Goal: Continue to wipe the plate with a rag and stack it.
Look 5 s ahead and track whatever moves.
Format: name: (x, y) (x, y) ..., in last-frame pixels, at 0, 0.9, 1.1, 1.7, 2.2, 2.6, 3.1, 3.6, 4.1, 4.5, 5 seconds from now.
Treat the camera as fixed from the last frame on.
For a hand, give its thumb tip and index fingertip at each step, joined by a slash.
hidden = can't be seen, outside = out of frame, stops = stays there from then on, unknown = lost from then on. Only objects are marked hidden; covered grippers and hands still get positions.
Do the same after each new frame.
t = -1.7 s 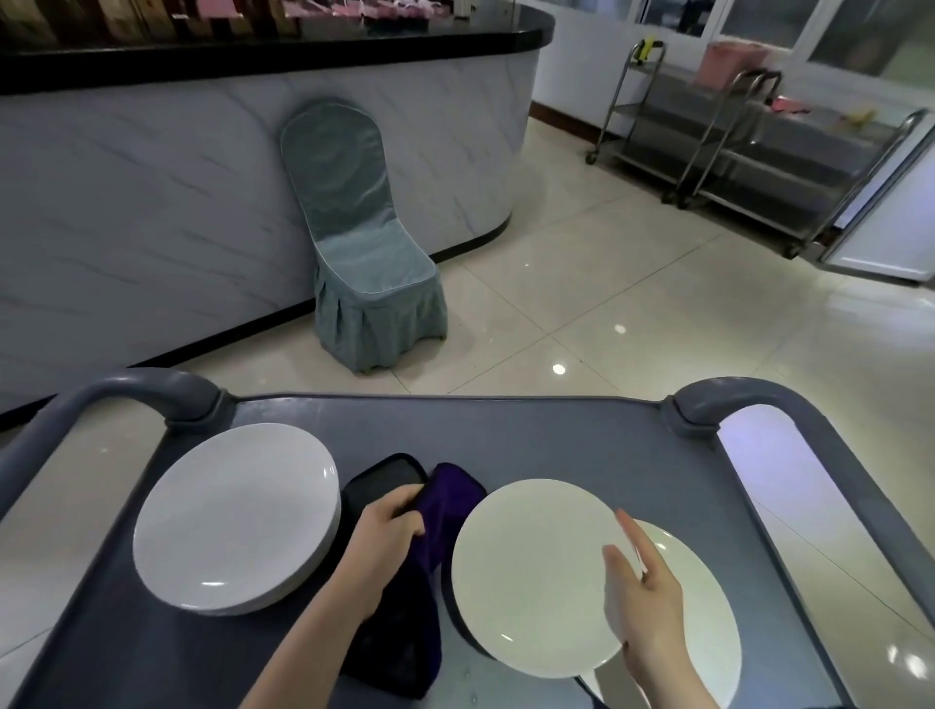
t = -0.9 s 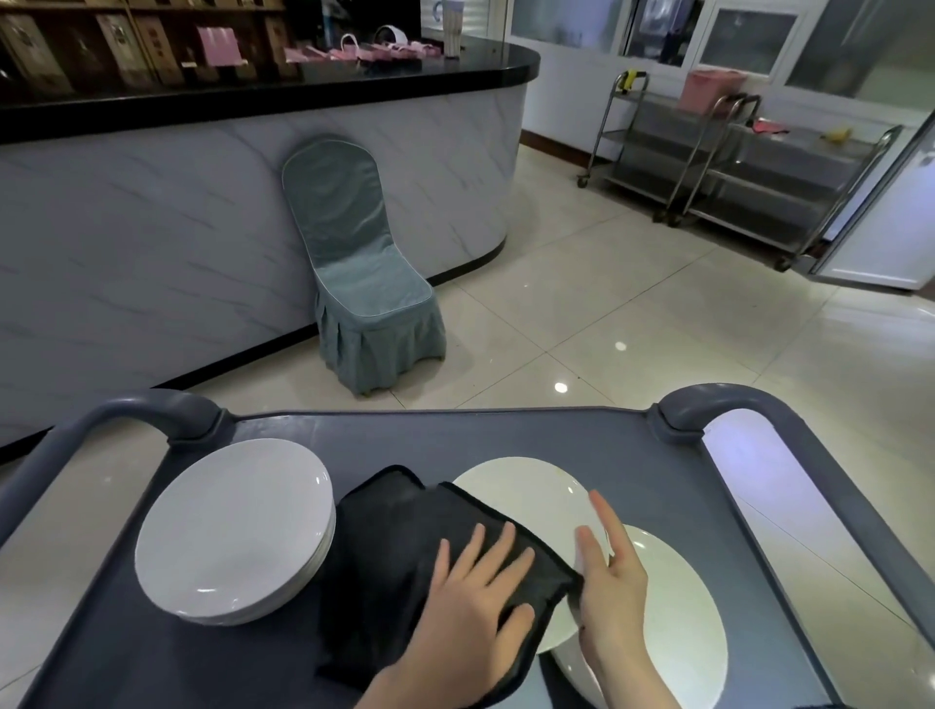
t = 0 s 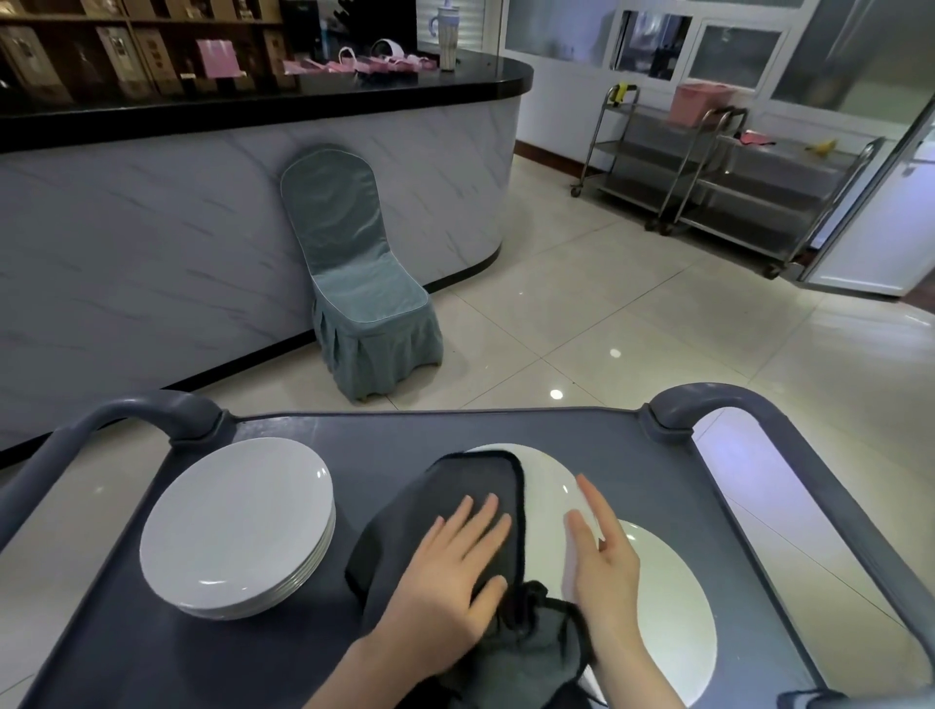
gray and purple rag: (460, 563) (452, 569) (431, 567) (426, 557) (418, 555) (434, 542) (425, 558) (420, 567) (412, 572) (418, 580) (399, 575)
white round plate: (514, 541) (497, 543) (531, 503) (535, 488) (532, 498) (499, 526) (508, 552) (516, 572) (522, 547) (505, 518) (503, 542)
left hand: (502, 573)/(509, 509) (523, 521)/(531, 463) (483, 504)/(486, 450) (483, 519)/(495, 463) (475, 502)/(484, 448) (515, 516)/(532, 459) (467, 447)/(460, 449) (491, 473)/(476, 469) (453, 466)/(459, 467) (427, 463)/(435, 487) (440, 457)/(426, 481)
right hand: (570, 514)/(572, 477) (558, 514)/(560, 477) (602, 479)/(611, 443) (607, 463)/(616, 430) (604, 468)/(612, 436) (559, 487)/(563, 454) (544, 469)/(533, 433) (532, 484)/(515, 455) (561, 465)/(546, 430) (575, 459)/(572, 425) (540, 467)/(531, 451)

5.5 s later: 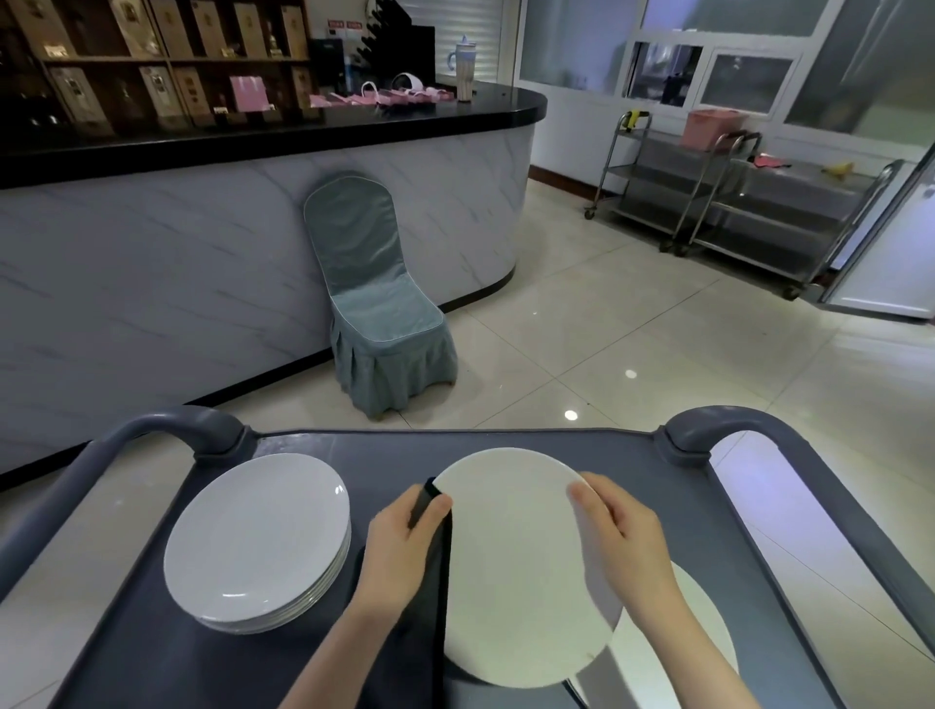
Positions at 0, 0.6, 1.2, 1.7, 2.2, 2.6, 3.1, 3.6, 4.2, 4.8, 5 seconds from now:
gray and purple rag: (419, 607) (408, 607) (425, 599) (432, 578) (426, 583) (409, 598) (433, 581) (409, 593) (408, 593) (423, 590) (400, 593)
white round plate: (523, 567) (515, 571) (502, 521) (529, 573) (524, 578) (515, 550) (504, 505) (506, 581) (492, 522) (488, 510) (494, 532)
left hand: (442, 497)/(438, 526) (448, 493)/(445, 510) (420, 482)/(425, 512) (474, 481)/(463, 504) (481, 483)/(478, 496) (437, 484)/(445, 498) (426, 477)/(438, 492) (480, 495)/(470, 505) (416, 468)/(420, 495) (409, 487)/(423, 492) (424, 470)/(427, 491)
right hand: (574, 486)/(556, 494) (561, 484)/(547, 493) (587, 484)/(572, 476) (545, 471)/(539, 487) (526, 479)/(530, 504) (565, 472)/(553, 483) (585, 460)/(589, 503) (508, 491)/(520, 507) (550, 478)/(549, 470) (565, 470)/(569, 510) (532, 467)/(523, 446)

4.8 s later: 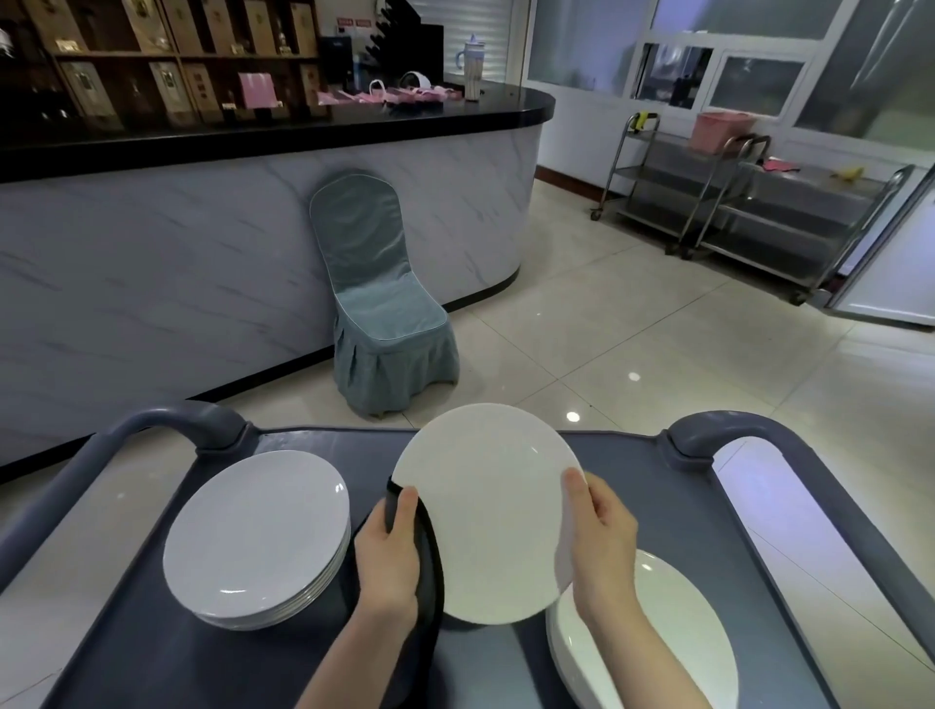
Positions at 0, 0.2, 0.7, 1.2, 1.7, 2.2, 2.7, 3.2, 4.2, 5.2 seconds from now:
gray and purple rag: (421, 592) (398, 594) (435, 580) (384, 601) (436, 585) (450, 614) (427, 608) (432, 618) (408, 590) (424, 562)
white round plate: (488, 513) (494, 535) (498, 490) (466, 492) (474, 497) (503, 528) (501, 543) (512, 548) (540, 498) (503, 508)
left hand: (408, 487)/(422, 493) (424, 471)/(426, 492) (422, 493)/(433, 504) (388, 466)/(400, 485) (453, 429)/(448, 407) (482, 469)/(477, 414) (472, 474)/(473, 421) (471, 484)/(473, 430) (472, 581)/(463, 515) (524, 573)/(529, 499)
right hand: (566, 474)/(569, 514) (533, 470)/(524, 449) (576, 462)/(568, 500) (527, 554)/(498, 524) (468, 520)/(446, 522) (522, 475)/(530, 535) (505, 502)/(496, 523) (545, 486)/(528, 466) (612, 458)/(620, 422) (556, 483)/(555, 441)

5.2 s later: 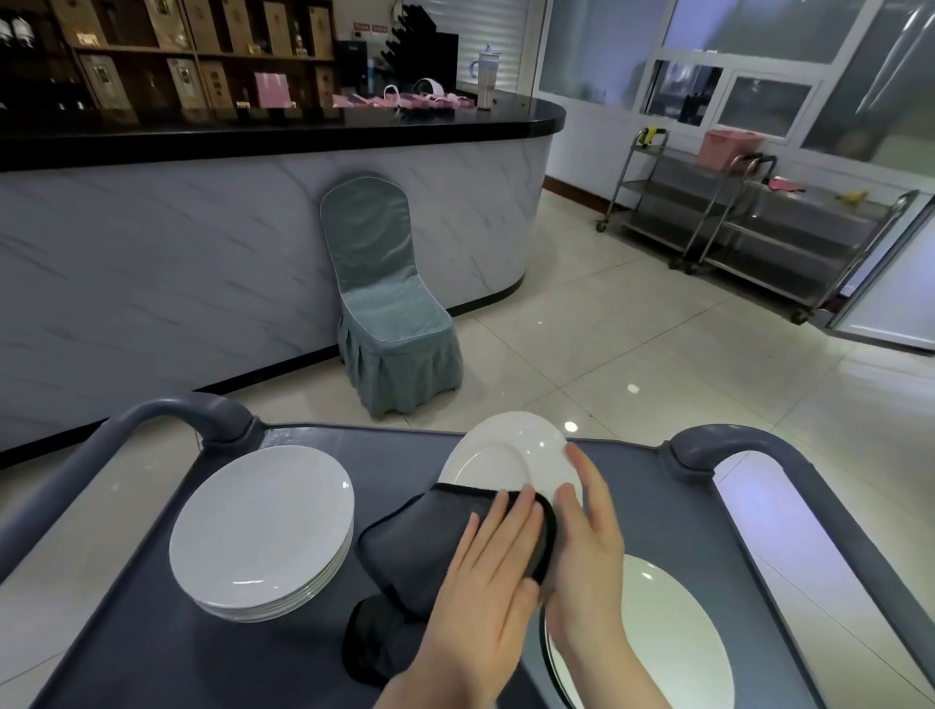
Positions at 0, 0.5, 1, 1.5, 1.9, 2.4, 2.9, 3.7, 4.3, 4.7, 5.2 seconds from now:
gray and purple rag: (424, 563) (399, 568) (394, 573) (410, 561) (420, 619) (400, 617) stops
white round plate: (511, 509) (525, 539) (527, 534) (515, 550) (498, 525) (377, 524) (292, 514) (272, 519) (259, 518) stops
white round plate: (646, 646) (646, 646) (646, 646) (646, 646) (646, 646) (646, 646) (646, 646) (646, 646) (646, 646) (624, 660) (620, 661)
left hand: (530, 573)/(536, 501) (490, 534)/(488, 476) (477, 534)/(476, 473) (508, 520)/(501, 464) (455, 492)/(467, 480) (318, 499)/(320, 483) (217, 518)/(216, 491) (181, 538)/(189, 517) (396, 563)/(406, 551) (563, 633)/(562, 624) (566, 643)/(560, 601)
right hand: (564, 486)/(565, 444) (584, 495)/(591, 459) (587, 488)/(594, 455) (572, 504)/(577, 472) (521, 488)/(518, 456) (400, 518)/(400, 484) (365, 526)/(365, 494) (339, 513)/(337, 482) (477, 551)/(472, 534) (665, 652)/(688, 617) (688, 678)/(704, 630)

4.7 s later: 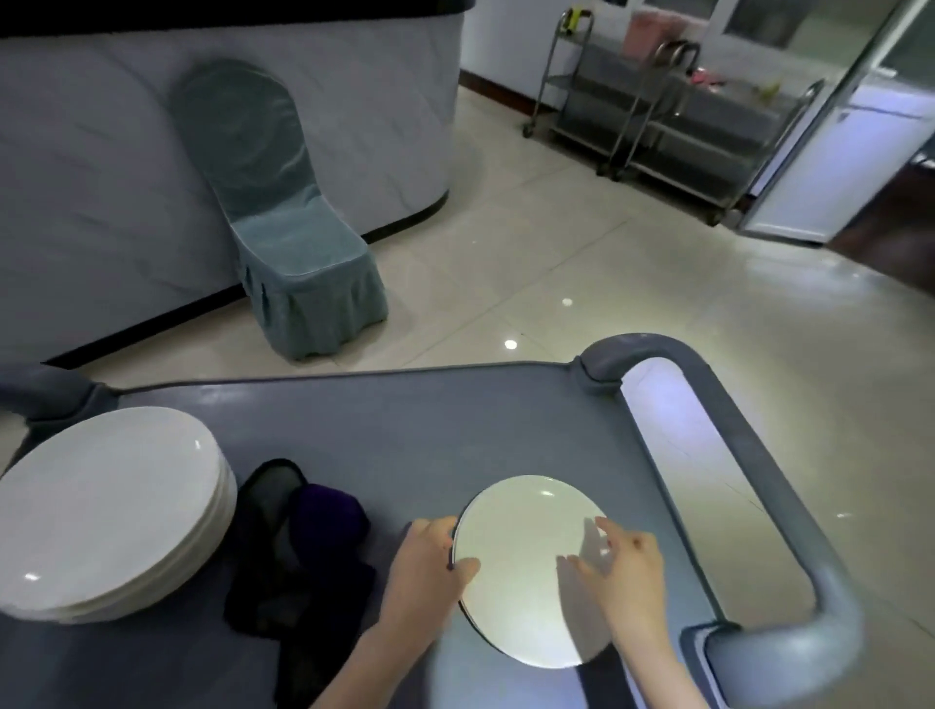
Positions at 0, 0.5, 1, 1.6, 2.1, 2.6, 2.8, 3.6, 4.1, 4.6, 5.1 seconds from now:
gray and purple rag: (299, 570) (299, 570) (299, 570) (315, 573) (330, 516) (353, 520) (372, 559) (346, 538) (345, 559) (352, 541) (336, 536)
white round plate: (536, 570) (535, 570) (497, 528) (457, 533) (439, 519) (438, 507) (433, 514) (439, 475) (433, 480) (421, 490) (405, 486)
left hand: (468, 565)/(466, 558) (474, 572)/(467, 533) (420, 545)/(419, 500) (319, 517)/(304, 498) (387, 564)/(389, 533) (405, 580)/(413, 502) (378, 525)/(383, 472) (380, 573)/(405, 512) (375, 497)/(374, 434) (392, 471)/(391, 410) (426, 541)/(437, 470)
right hand: (568, 563)/(591, 526) (590, 581)/(606, 534) (547, 513)/(554, 475) (513, 494)/(504, 468) (494, 484)/(481, 461) (500, 476)/(488, 449) (490, 492)/(479, 458) (504, 463)/(511, 416) (496, 472)/(500, 422) (474, 476)/(479, 431) (462, 476)/(469, 429)

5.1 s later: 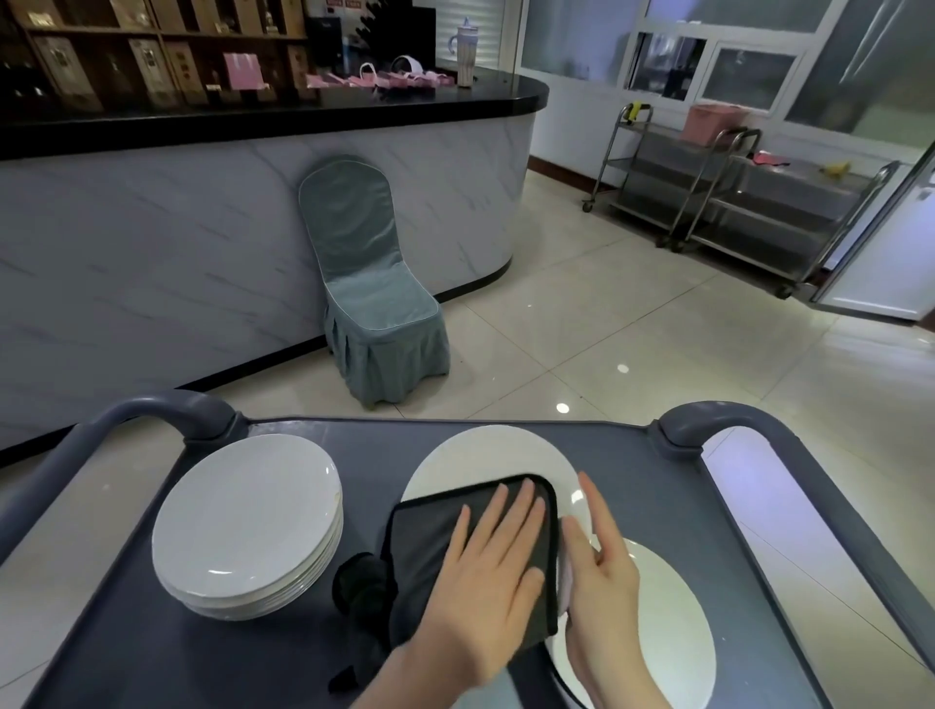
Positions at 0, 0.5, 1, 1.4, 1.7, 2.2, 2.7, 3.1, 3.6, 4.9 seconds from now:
gray and purple rag: (446, 563) (453, 561) (437, 578) (437, 594) (428, 590) (422, 583) (402, 568) (407, 576) (412, 587) (431, 577)
white round plate: (500, 526) (498, 571) (526, 560) (528, 587) (524, 525) (513, 509) (504, 553) (507, 535) (509, 547) (530, 543)
left hand: (529, 576)/(537, 511) (488, 459)/(484, 448) (464, 472)/(462, 472) (496, 490)/(476, 489) (434, 465)/(435, 492) (423, 457)/(428, 484) (451, 458)/(431, 482) (425, 459)/(420, 488) (428, 473)/(424, 500) (443, 471)/(439, 499)
right hand: (566, 517)/(576, 473) (545, 512)/(538, 469) (564, 484)/(545, 479) (541, 498)/(520, 493) (596, 470)/(581, 457) (587, 458)/(571, 463) (541, 475)/(534, 464) (566, 459)/(548, 472) (562, 469)/(547, 481) (547, 449)/(575, 492)

